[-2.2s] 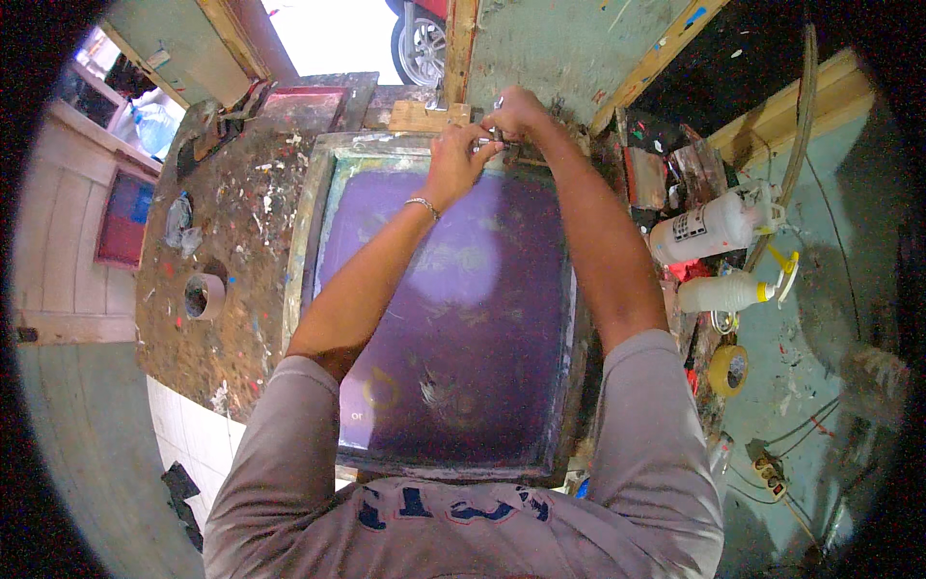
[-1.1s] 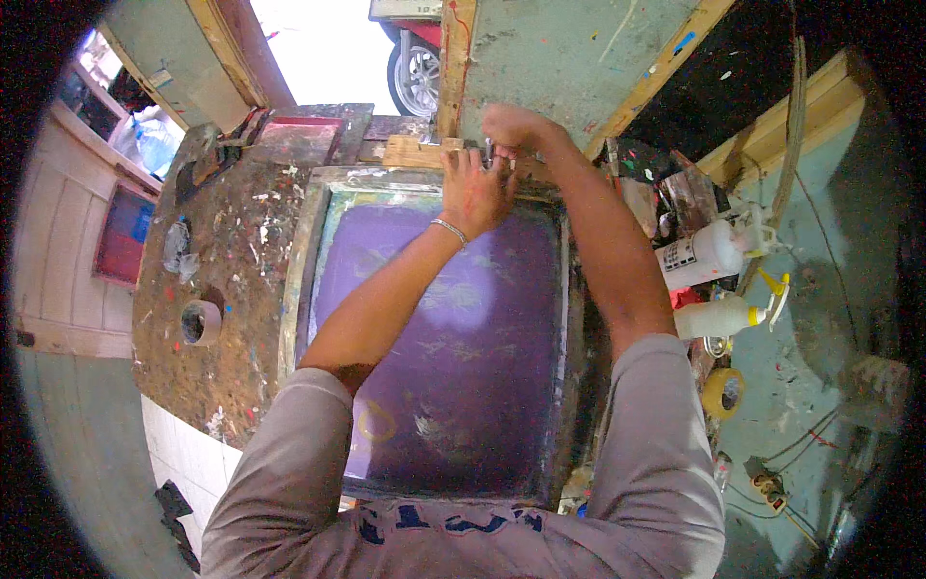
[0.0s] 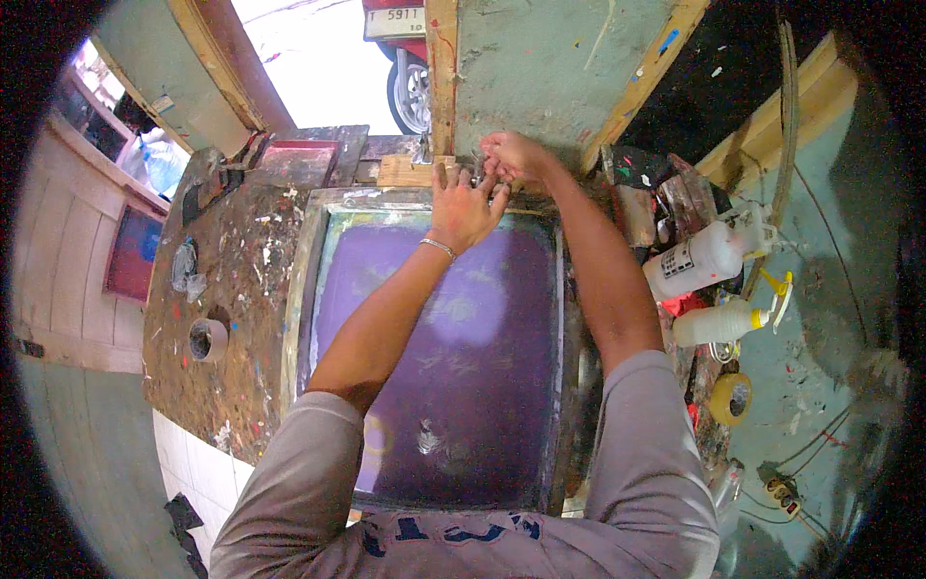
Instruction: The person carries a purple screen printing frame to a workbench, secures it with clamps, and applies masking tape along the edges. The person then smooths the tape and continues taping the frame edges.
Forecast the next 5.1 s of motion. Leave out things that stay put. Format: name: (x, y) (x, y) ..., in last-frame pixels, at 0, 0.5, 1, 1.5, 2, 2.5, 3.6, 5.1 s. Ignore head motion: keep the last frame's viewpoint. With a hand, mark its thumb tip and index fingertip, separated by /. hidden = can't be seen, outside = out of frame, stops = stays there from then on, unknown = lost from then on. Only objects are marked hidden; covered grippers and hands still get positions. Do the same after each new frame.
metal screw clamp: (482, 177) (485, 176) (476, 176) (471, 184) (484, 198) (476, 201) (477, 207) (480, 220)
left hand: (504, 189)/(493, 174) (504, 193)/(497, 178) (498, 191)/(494, 176) (496, 196)/(489, 181) (487, 221)/(476, 183) (479, 221)/(473, 185) (481, 227)/(472, 193) (307, 435)/(281, 401)
right hand: (480, 151)/(487, 163) (485, 146)/(488, 156) (475, 142)/(486, 145) (463, 158)/(475, 156) (458, 153)/(474, 163) (456, 152)/(468, 157) (455, 161)/(473, 152) (558, 412)/(584, 377)

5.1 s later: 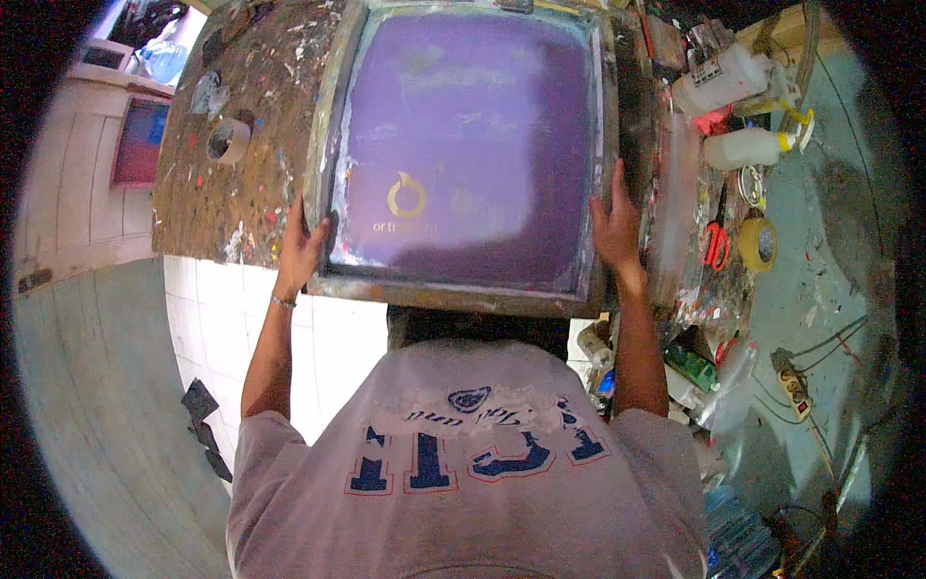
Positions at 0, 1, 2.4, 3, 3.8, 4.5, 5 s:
purple screen printing frame: (466, 145) (474, 136) (478, 135) (479, 137) (478, 124) stops
left hand: (326, 221)/(302, 190) (328, 220)/(307, 177) (334, 221)/(311, 180) (353, 168)/(317, 119) (538, 9)/outside (550, 11)/outside (546, 11)/(539, 7)
right hand: (595, 196)/(622, 160) (596, 195)/(623, 158) (602, 192)/(626, 157) (606, 177)/(630, 145) outside outside outside

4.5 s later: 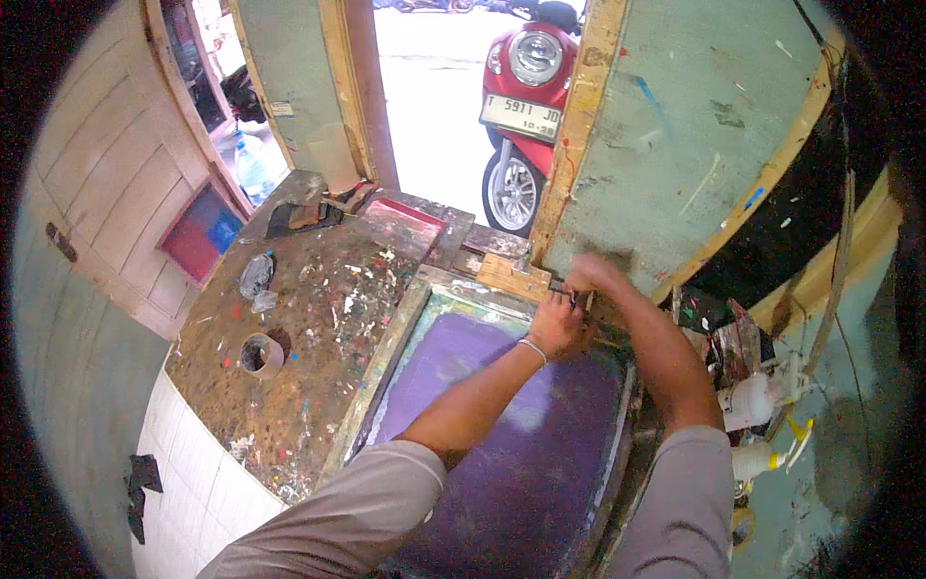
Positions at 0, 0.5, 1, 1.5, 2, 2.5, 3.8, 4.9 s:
purple screen printing frame: (492, 437) (492, 437) (492, 437) (492, 437) (492, 437) (492, 437) (477, 461) (488, 485)
left hand: (586, 325)/(573, 303) (584, 314)/(578, 306) (582, 313)/(575, 298) (594, 324)/(581, 304) (593, 327)/(582, 303) (593, 328)/(579, 305) outside/(440, 554) outside
right hand: (556, 289)/(579, 284) (568, 284)/(580, 274) (569, 278)/(577, 273) (575, 288)/(575, 292) (579, 286)/(578, 290) (562, 287)/(587, 289) outside outside

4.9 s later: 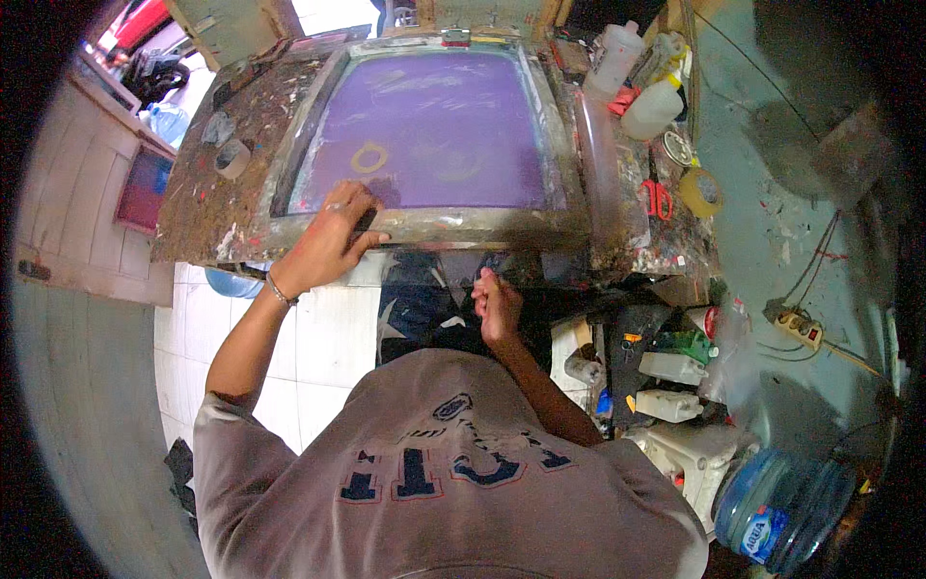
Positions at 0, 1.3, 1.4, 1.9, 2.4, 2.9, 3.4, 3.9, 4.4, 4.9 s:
purple screen printing frame: (427, 133) (427, 156) stops
yellowish packing tape roll: (700, 191) (702, 214) (701, 208) (767, 221) (713, 174) (460, 170) (464, 197) (441, 331) (441, 325) (441, 317)
left hand: (383, 236)/(374, 209) (308, 329)/(312, 336) (317, 349)/(325, 359) (403, 360)/(412, 374) (364, 366)/(365, 374) (360, 179)/(362, 133) (413, 202)/(417, 195) (406, 303)/(408, 299) (419, 293)/(415, 291) (420, 280)/(417, 282)
right hand: (487, 271)/(480, 283) (680, 180)/(687, 182) (683, 184)/(690, 184) (759, 193)/(781, 192) (707, 174)/(744, 160) (462, 211)/(498, 170) (455, 245)/(479, 209) (442, 333)/(462, 307) (439, 313)/(455, 291) (439, 304)/(456, 292)

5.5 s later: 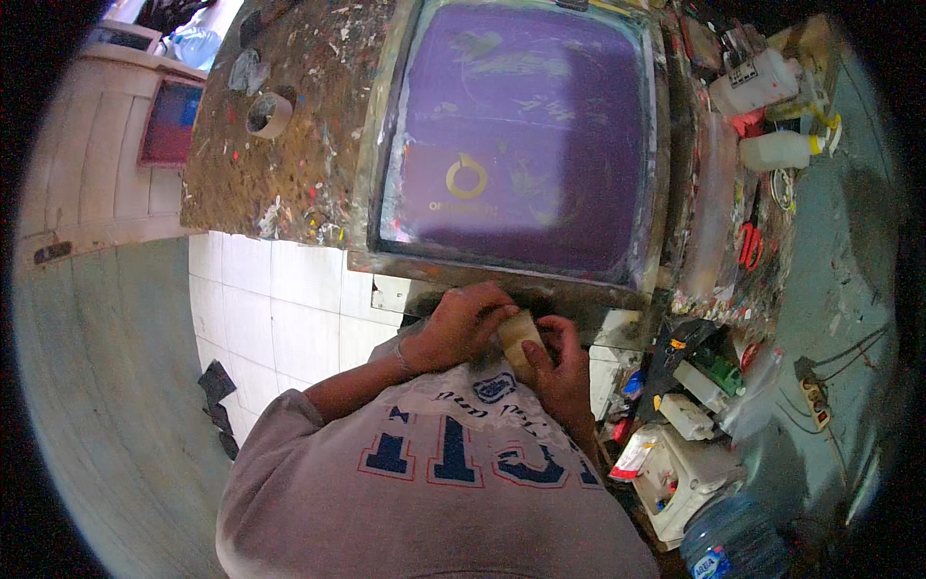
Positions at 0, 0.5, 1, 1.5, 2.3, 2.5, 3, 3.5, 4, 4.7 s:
left hand: (509, 313)/(506, 310) (500, 303)/(492, 301) (497, 299)/(489, 303) (503, 292)/(493, 296) (497, 292)/(491, 297) (498, 291)/(491, 296) (497, 288)/(490, 294) (492, 289)/(485, 291) (490, 288)/(486, 287) (487, 283)/(481, 286)
right hand: (525, 344)/(542, 322) (514, 371)/(537, 320) (523, 366)/(537, 313) (529, 357)/(544, 312) (523, 358)/(538, 317) (522, 359)/(538, 318) (525, 359)/(539, 311) stops

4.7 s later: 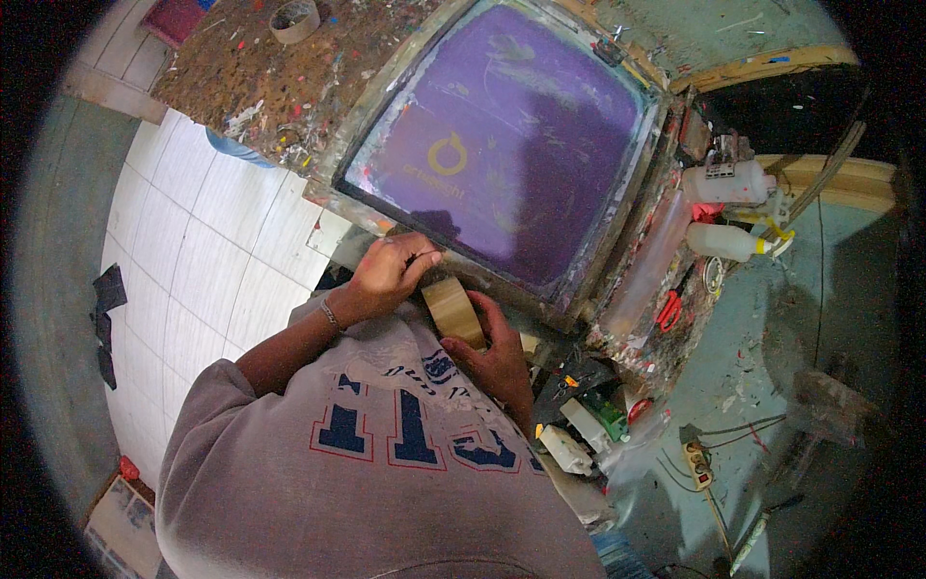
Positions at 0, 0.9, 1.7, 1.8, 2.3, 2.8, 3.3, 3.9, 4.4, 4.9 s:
yellowish packing tape roll: (454, 314) (454, 314) (473, 301) (485, 317) (472, 396) (564, 460) (570, 509) (644, 411) (660, 362) (719, 387)
clear tape strip: hidden hidden hidden (489, 137) outside hidden hidden hidden (113, 97) hidden
left hand: (435, 256)/(426, 259) (437, 263)/(428, 259) (472, 215)/(458, 217) (492, 20)/(492, 29) unknown
right hand: (442, 340)/(471, 295) (441, 340)/(469, 297) (432, 333)/(492, 281) (443, 338)/(504, 299) (449, 387)/(466, 351) (493, 517)/(494, 481) (521, 550)/(531, 530) (626, 413)/(633, 403) (646, 340)/(670, 332) (614, 499)/(670, 469)

